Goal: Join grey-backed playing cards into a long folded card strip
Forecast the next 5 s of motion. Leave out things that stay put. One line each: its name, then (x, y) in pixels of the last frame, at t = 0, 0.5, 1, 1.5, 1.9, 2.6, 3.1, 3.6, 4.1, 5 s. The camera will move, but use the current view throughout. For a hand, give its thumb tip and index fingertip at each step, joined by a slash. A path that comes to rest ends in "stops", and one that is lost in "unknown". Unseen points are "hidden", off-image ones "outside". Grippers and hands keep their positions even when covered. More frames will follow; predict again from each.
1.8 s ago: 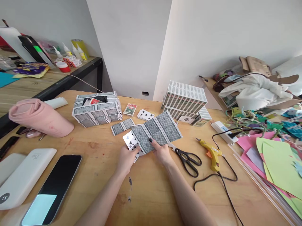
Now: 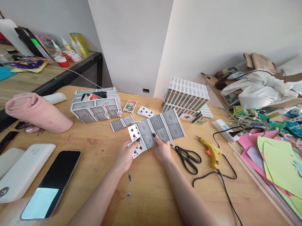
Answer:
long grey-backed card strip: (157, 132) (157, 131) (154, 132) (158, 131) (152, 132) (155, 130) (140, 131) (133, 151) (139, 148) (135, 148)
spade playing card: (146, 112) (146, 112) (146, 112) (146, 112) (146, 112) (146, 112) (146, 112) (146, 112) (146, 112) (163, 136)
left hand: (141, 140)/(141, 139) (143, 142)/(144, 139) (143, 142)/(145, 139) (146, 146)/(149, 137) (134, 138)/(135, 145) (135, 138)/(139, 140) (122, 136)/(123, 140) (115, 137)/(115, 137) (119, 140)/(119, 142) (118, 137)/(117, 131)
right hand: (155, 134)/(157, 125) (155, 135)/(156, 127) (152, 136)/(151, 130) (153, 136)/(151, 130) (148, 139)/(147, 135) (151, 137)/(151, 131) (157, 134)/(156, 127) (159, 132)/(157, 131) (151, 115)/(153, 110) (164, 145)/(164, 132)

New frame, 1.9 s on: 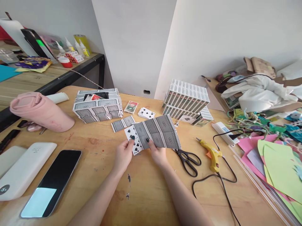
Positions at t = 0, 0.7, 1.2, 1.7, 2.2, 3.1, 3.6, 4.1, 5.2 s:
long grey-backed card strip: (153, 133) (155, 131) (141, 132) (133, 152) (139, 149) (135, 149) (127, 147) stops
spade playing card: (146, 113) (146, 113) (146, 113) (146, 113) (146, 113) (163, 137) (172, 148) (169, 150) (164, 153)
left hand: (134, 139)/(135, 146) (136, 138)/(139, 141) (123, 136)/(123, 140) (116, 137)/(115, 138) (120, 140)/(120, 142) (118, 138)/(118, 131) (155, 138)/(153, 142) (155, 137)/(150, 145) (155, 138)/(151, 146)
right hand: (149, 140)/(147, 136) (151, 138)/(151, 132) (157, 135)/(156, 128) (160, 133)/(157, 133) (152, 116)/(153, 111) (164, 146)/(164, 133) (168, 156)/(174, 146) (171, 152)/(170, 153) (165, 156)/(166, 157)

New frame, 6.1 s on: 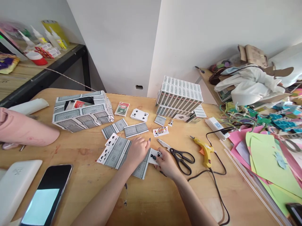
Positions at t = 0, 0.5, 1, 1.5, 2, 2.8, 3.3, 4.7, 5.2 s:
long grey-backed card strip: (123, 155) (123, 155) (123, 154) (132, 160) (143, 161) (148, 159) (150, 159) (136, 153) (113, 134)
spade playing card: (155, 157) (153, 156) (146, 155) hidden hidden hidden hidden hidden hidden
left hand: (149, 142)/(147, 150) (150, 142)/(147, 150) (146, 134)/(143, 147) (139, 124)/(132, 141) (112, 121)/(121, 113) (145, 143)/(153, 133) (146, 143)/(148, 144) (116, 151)/(130, 167) (123, 149)/(125, 147)
right hand: (155, 158)/(157, 157) (151, 156)/(154, 156) (159, 156)/(152, 153) (147, 157)/(149, 155) (152, 144)/(149, 144) (153, 142)/(148, 138) (157, 142)/(158, 142) (171, 155)/(158, 158) (148, 122)/(148, 115)

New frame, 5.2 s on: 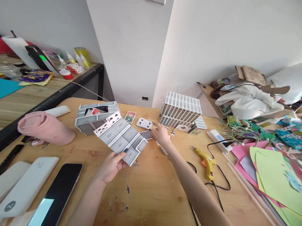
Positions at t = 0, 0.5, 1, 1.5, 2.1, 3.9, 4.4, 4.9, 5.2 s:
long grey-backed card strip: (122, 138) (123, 139) (121, 133) (127, 127) (125, 124) (133, 128) (141, 133) (157, 139) (155, 149)
spade playing card: (144, 123) (147, 123) (163, 140) (162, 149) (162, 152) (170, 151) (158, 155) hidden hidden
left hand: (130, 152)/(131, 151) (131, 153)/(132, 151) (134, 144)/(134, 138) (139, 141)/(139, 132) (138, 136)/(138, 130) (148, 143)/(150, 144) (142, 140)/(144, 142) (138, 140)/(139, 158) (145, 147)/(147, 128)
right hand: (152, 130)/(152, 124) (150, 128)/(154, 119) (165, 146)/(165, 146) (161, 155)/(160, 155) (162, 157)/(161, 156) (163, 150)/(162, 157) (172, 155)/(169, 145) (165, 142)/(166, 143) (165, 142)/(165, 144)

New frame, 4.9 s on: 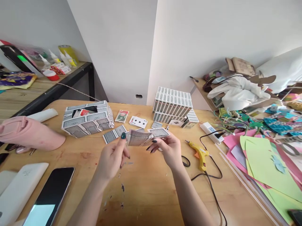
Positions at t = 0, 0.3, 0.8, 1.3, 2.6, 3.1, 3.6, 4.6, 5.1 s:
long grey-backed card strip: (146, 136) (143, 146) (146, 152) (146, 148) (152, 145) (152, 146) (148, 138) (148, 136) (145, 127)
left hand: (126, 139)/(129, 157) (132, 145)/(132, 126) (136, 149)/(141, 134) (136, 148)/(142, 140) (135, 151)/(141, 149) (132, 157)/(142, 156) (136, 154)/(141, 145) unknown
right hand: (154, 139)/(155, 139) (152, 138)/(154, 141) (156, 143)/(158, 144) (157, 145)/(159, 148) (160, 146)/(162, 150) (163, 152)/(162, 151) (163, 147)/(159, 149) (165, 146)/(160, 148) (157, 150)/(155, 149)

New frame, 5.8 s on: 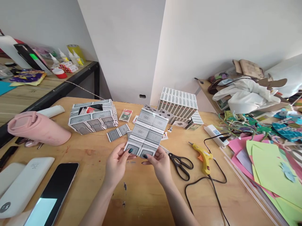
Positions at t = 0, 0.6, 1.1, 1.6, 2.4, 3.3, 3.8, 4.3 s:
long grey-backed card strip: (147, 133) (138, 152) (136, 157) (137, 159) (138, 157) (136, 158) (132, 160) (132, 165)
folded grey-backed card segment: (137, 134) (137, 134) (137, 134) (137, 134) (137, 134) (159, 132) (158, 136) (161, 134)
left hand: (130, 149)/(130, 144) (122, 156)/(121, 151) (117, 157)/(116, 141) (118, 155)/(119, 141) (120, 151)/(126, 143) (121, 161)/(123, 157) (142, 138)/(147, 130) (143, 144)/(144, 142)
right hand: (146, 155)/(150, 149) (147, 156)/(150, 159) (148, 171)/(150, 177) (154, 157)/(157, 143) (150, 137)/(144, 135) (158, 129)/(160, 131) (158, 134)/(162, 139) (159, 132)/(161, 129)

